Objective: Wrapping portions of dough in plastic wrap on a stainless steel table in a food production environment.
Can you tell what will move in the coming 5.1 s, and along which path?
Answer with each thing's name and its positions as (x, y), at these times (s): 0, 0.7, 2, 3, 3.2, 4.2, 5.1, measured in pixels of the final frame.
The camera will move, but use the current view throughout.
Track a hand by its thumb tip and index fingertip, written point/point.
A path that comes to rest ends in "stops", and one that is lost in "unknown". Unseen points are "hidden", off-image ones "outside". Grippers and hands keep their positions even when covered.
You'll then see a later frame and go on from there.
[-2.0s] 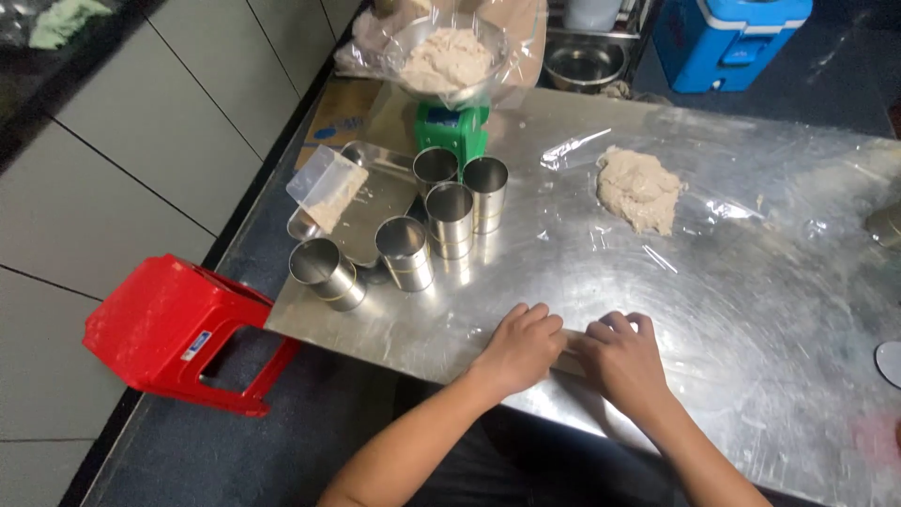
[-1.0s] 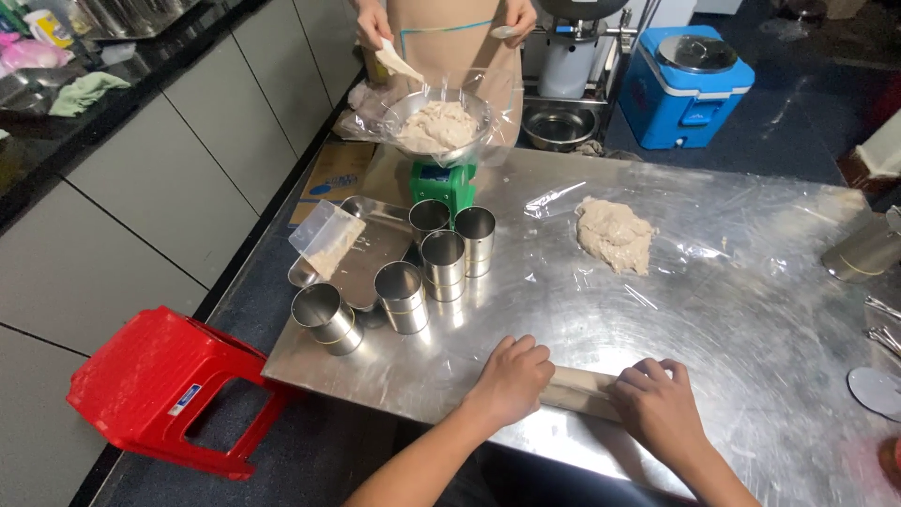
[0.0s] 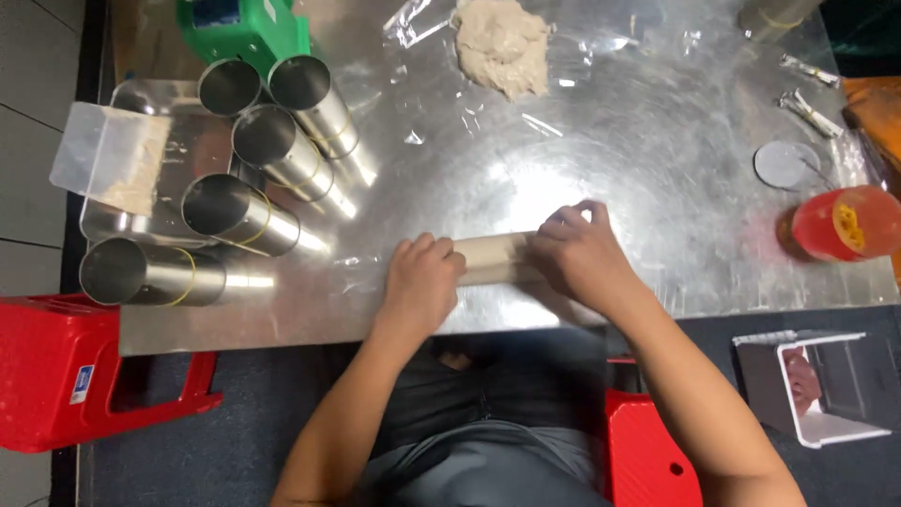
dough log in clear plastic wrap: (494, 259) (468, 258) (494, 253) stops
left hand: (450, 276)/(455, 275) (435, 262)/(441, 270) (447, 255)/(436, 245) (352, 264)/(317, 238) (353, 272)/(325, 257) (364, 232)/(360, 234) (353, 253)/(352, 256)
right hand: (533, 255)/(537, 253) (478, 256)/(483, 254) (657, 252)/(658, 233) (599, 233)/(597, 232) (603, 221)/(603, 224) (606, 212)/(601, 219) (604, 211)/(600, 216)

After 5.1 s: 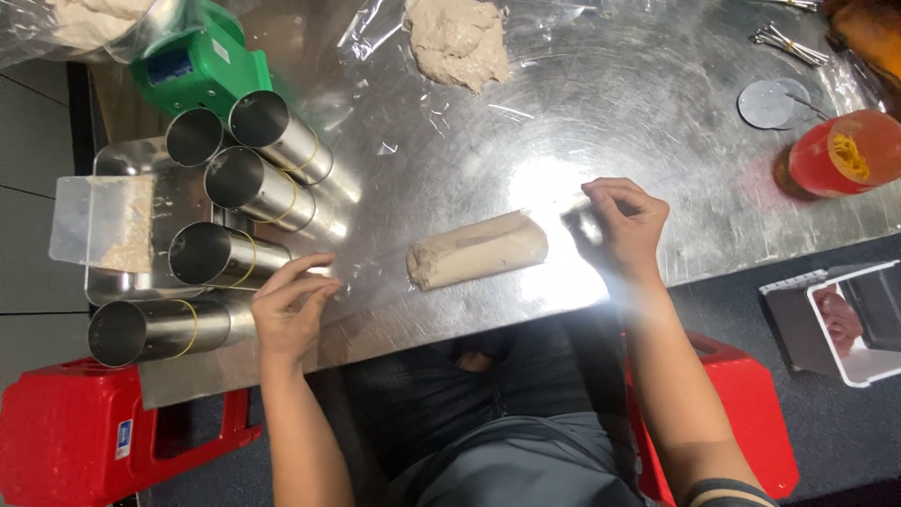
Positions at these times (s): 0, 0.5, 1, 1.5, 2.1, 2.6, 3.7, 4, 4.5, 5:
left hand: (339, 276)/(338, 280) (336, 267)/(330, 274) (319, 275)/(318, 287) (313, 259)/(310, 264) (313, 264)/(314, 266) (316, 265)/(320, 270) (317, 273)/(308, 275) (316, 267)/(302, 268) (316, 268)/(302, 271) (307, 314)/(227, 249)
right hand: (580, 189)/(578, 195) (580, 192)/(580, 198) (592, 190)/(591, 198) (581, 186)/(581, 190) (592, 195)/(589, 208) (590, 226)/(593, 226) (572, 182)/(578, 181) (575, 167)/(581, 164) (573, 178)/(579, 175) (615, 217)/(660, 110)

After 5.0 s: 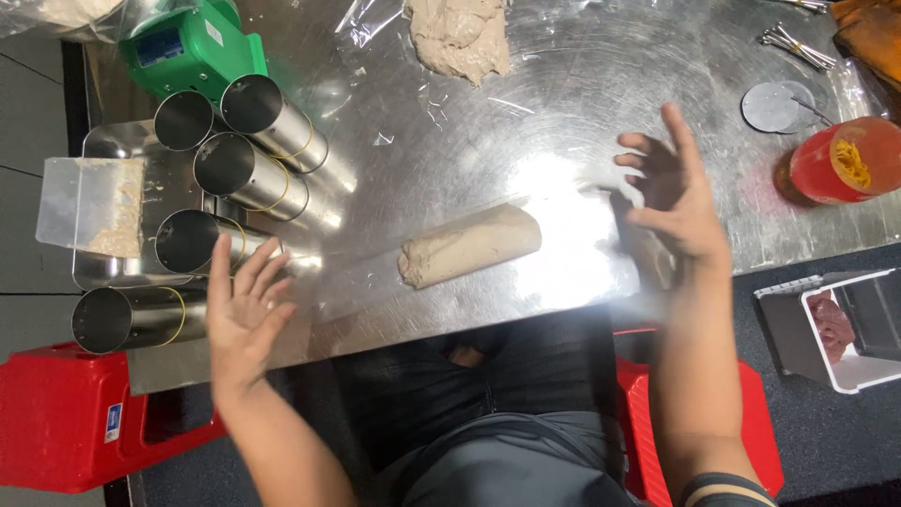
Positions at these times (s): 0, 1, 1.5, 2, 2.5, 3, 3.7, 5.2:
dough log in clear plastic wrap: (469, 245) (465, 246) (465, 250) (452, 251) (457, 249) (476, 242) (489, 243) (483, 233)
left hand: (299, 303)/(218, 235) (432, 250)/(427, 248) (426, 262)/(430, 246) (413, 260)/(421, 261) (408, 262)/(416, 257) (410, 246)/(412, 252) (442, 253)/(444, 250) (325, 237)/(312, 230)
right hand: (614, 216)/(664, 108) (491, 223)/(504, 224) (498, 230)/(497, 223) (445, 246)/(454, 245) (484, 230)/(494, 231) (549, 221)/(550, 217) (518, 229)/(537, 232) (594, 244)/(595, 231)

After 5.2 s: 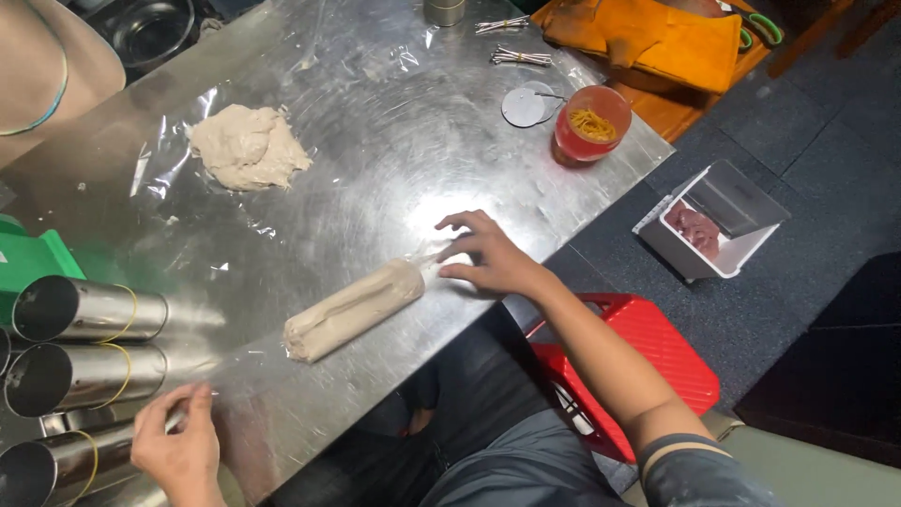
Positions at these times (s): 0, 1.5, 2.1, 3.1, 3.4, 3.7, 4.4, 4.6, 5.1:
dough log in clear plastic wrap: (353, 310) (351, 313) (349, 313) (343, 318) (340, 317) (351, 317) (347, 324) (337, 330) (343, 330)
left hand: (206, 389)/(187, 389) (208, 370)/(200, 368) (198, 370)/(206, 369) (174, 377)/(119, 359) (258, 356)/(229, 322) (314, 308)/(313, 295) (312, 321)/(312, 327) (308, 328)/(305, 334) (336, 351)/(322, 305)
right hand: (441, 277)/(439, 265) (437, 244)/(437, 243) (429, 243)/(428, 246) (438, 232)/(447, 220) (452, 210)/(457, 191) (383, 283)/(371, 264) (371, 318)/(355, 280) (365, 298)/(375, 294) (357, 304)/(370, 298)

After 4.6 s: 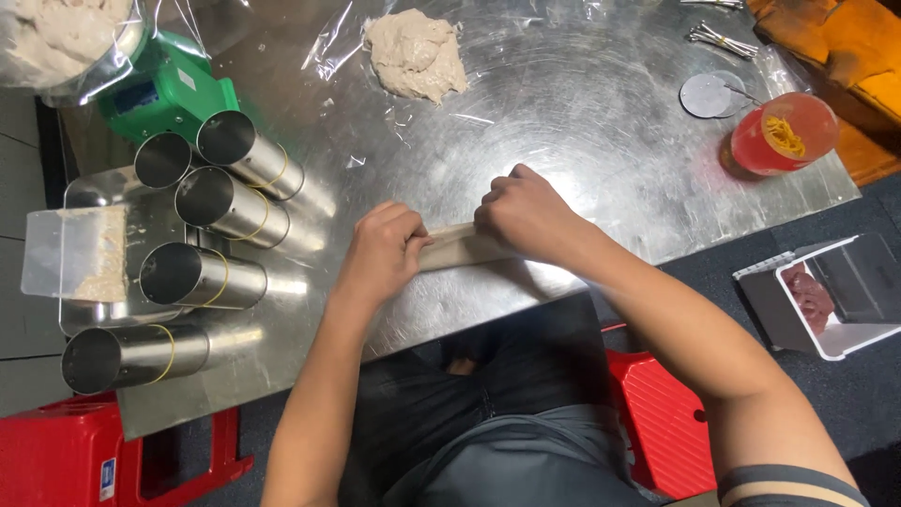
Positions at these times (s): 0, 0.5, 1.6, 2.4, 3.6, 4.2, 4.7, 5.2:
dough log in clear plastic wrap: (455, 246) (460, 248) (459, 245) (475, 246) (474, 245) (472, 242) (469, 244) (442, 251)
left hand: (425, 236)/(423, 240) (445, 266)/(447, 219) (421, 248)/(428, 246) (298, 260)/(298, 261) (424, 230)/(420, 232) (417, 234)/(416, 234) (409, 236)/(403, 238) (427, 263)/(421, 227)
right hand: (484, 228)/(494, 228) (476, 231)/(490, 230) (490, 226)/(489, 230) (594, 230)/(595, 226) (562, 208)/(564, 207) (569, 210)/(582, 198) (590, 212)/(614, 178) (462, 236)/(461, 237)

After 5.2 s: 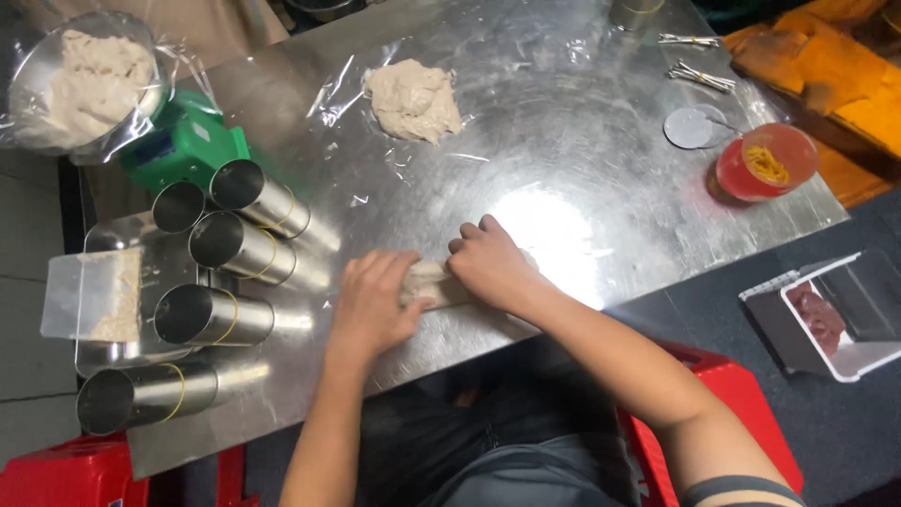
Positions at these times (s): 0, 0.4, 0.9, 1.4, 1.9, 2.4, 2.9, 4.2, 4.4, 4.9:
dough log in clear plastic wrap: (443, 284) (456, 284) (454, 287) (461, 284) (474, 279) (475, 282) (471, 286) (464, 281) stops
steel cylinder mold with rubber band: (213, 315) (213, 315) (213, 315) (213, 315) (213, 315) (213, 315) (213, 315) (213, 315) (213, 315) (242, 336)
left hand: (430, 296)/(423, 262) (437, 283)/(441, 284) (431, 285)/(432, 291) (417, 273)/(420, 292) (420, 273)/(421, 285) (388, 296)/(391, 303) (359, 326)/(365, 329) (399, 329)/(355, 272) (250, 313)/(133, 308) (267, 346)/(153, 338)
right hand: (463, 269)/(462, 270) (468, 269)/(469, 271) (458, 276)/(457, 276) (502, 263)/(506, 279) (541, 272)/(538, 269) (563, 282)/(557, 273) (579, 286)/(585, 286) (564, 309)/(551, 250) (589, 301)/(598, 237) (586, 289)/(583, 228)

